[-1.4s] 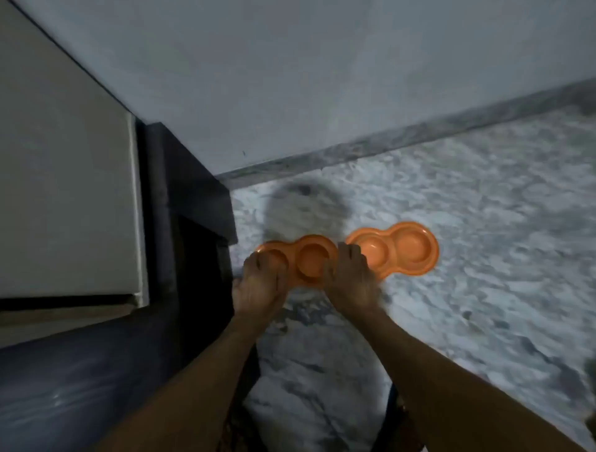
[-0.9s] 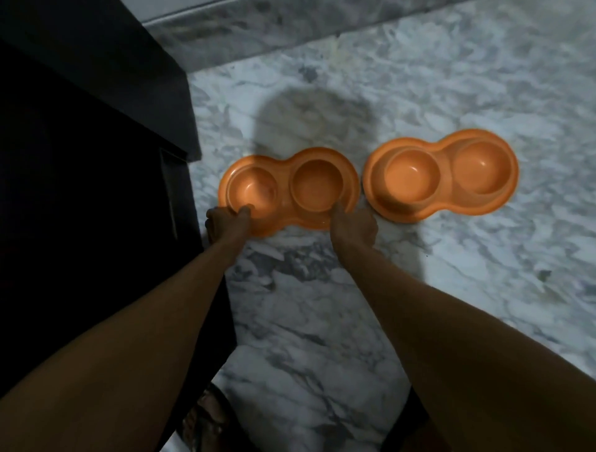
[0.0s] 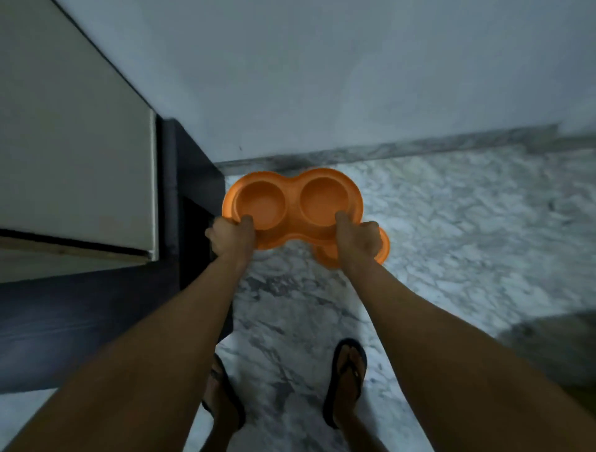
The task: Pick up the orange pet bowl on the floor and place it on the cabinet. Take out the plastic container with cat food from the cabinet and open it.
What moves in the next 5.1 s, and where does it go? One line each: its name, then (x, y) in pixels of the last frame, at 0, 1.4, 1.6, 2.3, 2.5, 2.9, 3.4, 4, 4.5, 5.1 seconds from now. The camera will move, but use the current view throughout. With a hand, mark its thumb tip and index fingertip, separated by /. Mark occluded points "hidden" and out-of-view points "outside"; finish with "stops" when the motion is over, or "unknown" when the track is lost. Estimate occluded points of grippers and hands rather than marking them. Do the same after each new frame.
orange double pet bowl: (292, 207) hidden hidden outside outside outside outside stops

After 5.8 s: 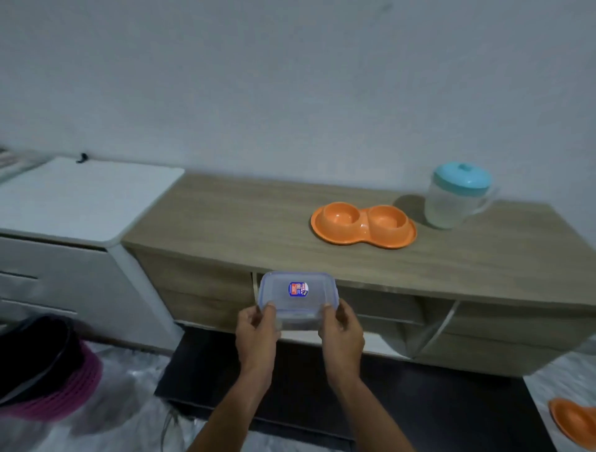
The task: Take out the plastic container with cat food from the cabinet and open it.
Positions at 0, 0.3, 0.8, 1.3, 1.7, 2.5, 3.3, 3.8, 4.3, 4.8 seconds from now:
clear plastic food container: (298, 306) (293, 248) (273, 210) (278, 213) (280, 219) stops
clear container lid with sticker: (298, 291) (292, 233) (271, 195) (275, 197) (279, 203) (278, 203) (278, 210) (278, 207) (278, 204) (289, 174)
left hand: (270, 303)/(267, 306) (264, 244)/(265, 248) (251, 204)/(253, 206) (255, 206)/(255, 208) (258, 179)/(256, 195) (259, 178)/(256, 197) (276, 212)/(270, 214) (278, 205)/(261, 218) (247, 190)/(250, 202) (262, 165)/(259, 166)
right hand: (325, 306)/(325, 297) (319, 245)/(321, 238) (289, 206)/(293, 207) (291, 204)/(299, 209) (305, 188)/(306, 199) (304, 189)/(307, 201) (267, 187)/(276, 200) (274, 184)/(287, 187) (300, 199)/(306, 208) (313, 173)/(314, 172)

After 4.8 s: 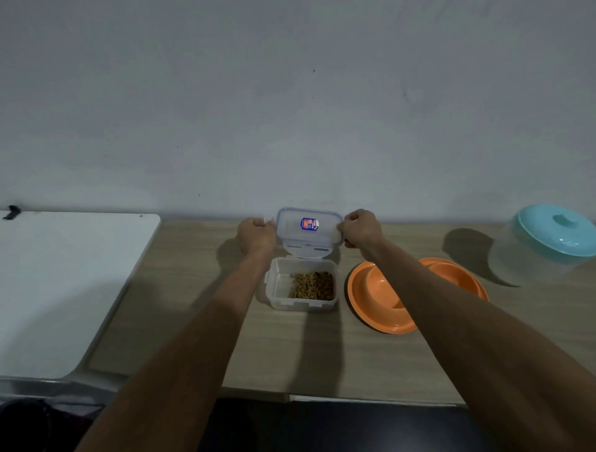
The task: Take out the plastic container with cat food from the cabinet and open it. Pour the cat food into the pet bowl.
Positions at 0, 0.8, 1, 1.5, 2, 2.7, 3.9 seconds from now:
clear plastic food container: (303, 284) (303, 284) (303, 284) (306, 284) (391, 251) (440, 268) (439, 273)
left hand: (272, 223)/(268, 226) (293, 228)/(283, 249) (302, 221)/(297, 251) (294, 222)/(299, 242) (330, 251)/(331, 253) (384, 324)/(360, 280) (379, 320)/(359, 281)
right hand: (343, 227)/(344, 224) (336, 231)/(345, 229) (325, 252)/(336, 257) (333, 278)/(337, 283) (424, 249)/(425, 263) (445, 260)/(473, 268) (434, 265)/(474, 269)

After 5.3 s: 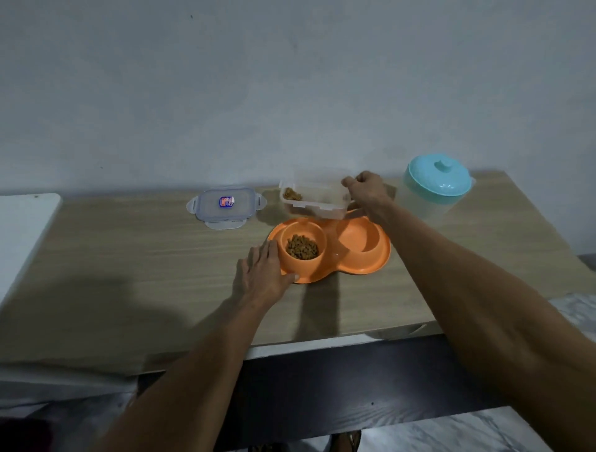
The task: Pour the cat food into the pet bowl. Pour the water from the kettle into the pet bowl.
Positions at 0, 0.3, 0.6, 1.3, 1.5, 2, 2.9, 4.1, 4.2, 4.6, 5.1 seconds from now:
clear plastic food container: (316, 194) (302, 188) (296, 195) stops
water pitcher with blue lid: (433, 188) (433, 188) (433, 188) (433, 188) (433, 188) (431, 189) (418, 187) (417, 203) stops
left hand: (298, 273)/(275, 238) (298, 271)/(273, 235) (296, 272)/(272, 236) (321, 263)/(289, 223) (351, 259)/(324, 222) (371, 255)/(329, 221) stops
right hand: (344, 181)/(350, 186) (326, 174)/(332, 179) (319, 180)/(322, 186) (392, 171)/(384, 179) (452, 161)/(440, 168) (475, 167)/(458, 177) (452, 151)/(455, 168) (428, 153)/(439, 177) stops

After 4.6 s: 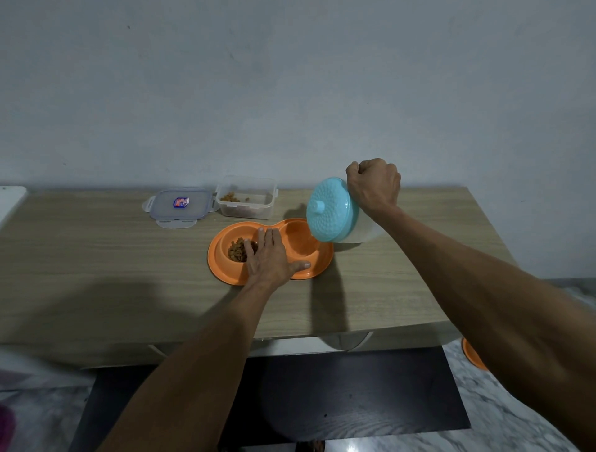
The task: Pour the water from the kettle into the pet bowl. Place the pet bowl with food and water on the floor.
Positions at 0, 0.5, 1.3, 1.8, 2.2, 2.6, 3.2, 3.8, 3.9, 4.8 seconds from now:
orange double pet bowl: (271, 251) (271, 251) (271, 251) (271, 251) (271, 251) (271, 251) (271, 251) (271, 251) (271, 251) (318, 274)
water pitcher with blue lid: (344, 211) (344, 209) (345, 209) (346, 208) (351, 212) (359, 201) (365, 201) stops
left hand: (309, 262)/(273, 226) (309, 262)/(273, 226) (309, 262)/(273, 227) (309, 263)/(273, 226) (309, 263)/(273, 226) (308, 264)/(274, 226) (304, 269)/(274, 227) (257, 230)/(221, 221) (238, 233)/(209, 238) (279, 258)/(266, 264)
right hand: (357, 163)/(364, 187) (359, 161)/(364, 185) (360, 160)/(365, 185) (362, 162)/(367, 185) (379, 178)/(385, 188) (391, 186)/(399, 189) (396, 185)/(394, 191) (359, 232)/(362, 247) (336, 232)/(343, 246) (368, 276)/(383, 292)

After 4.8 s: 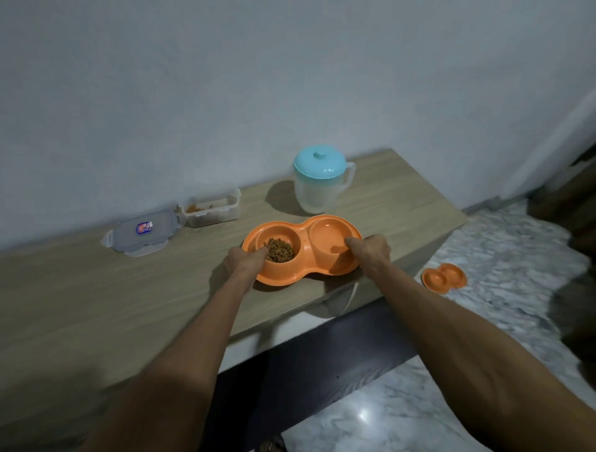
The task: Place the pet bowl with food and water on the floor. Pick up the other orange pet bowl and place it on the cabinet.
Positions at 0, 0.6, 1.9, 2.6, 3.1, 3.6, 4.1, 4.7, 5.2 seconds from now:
orange double pet bowl: (304, 249) (496, 253) (498, 234) (419, 288) (408, 295) (415, 291) stops
orange double pet bowl: (444, 278) (444, 278) (444, 278) (444, 278) (444, 278) (444, 278) (444, 278) (453, 273) (494, 221)
left hand: (266, 245)/(255, 256) (467, 246)/(441, 254) (481, 234)/(471, 243) (404, 293)/(398, 296) (394, 299)/(386, 303) (399, 292)/(389, 294) (439, 276)/(424, 276) (443, 272)/(434, 269) (483, 219)/(477, 225)
right hand: (345, 237)/(359, 246) (554, 251)/(558, 262) (524, 231)/(528, 233) (435, 282)/(439, 283) (423, 290)/(426, 291) (433, 285)/(435, 287) (463, 274)/(472, 277) (475, 269)/(479, 272) (528, 212)/(530, 212)

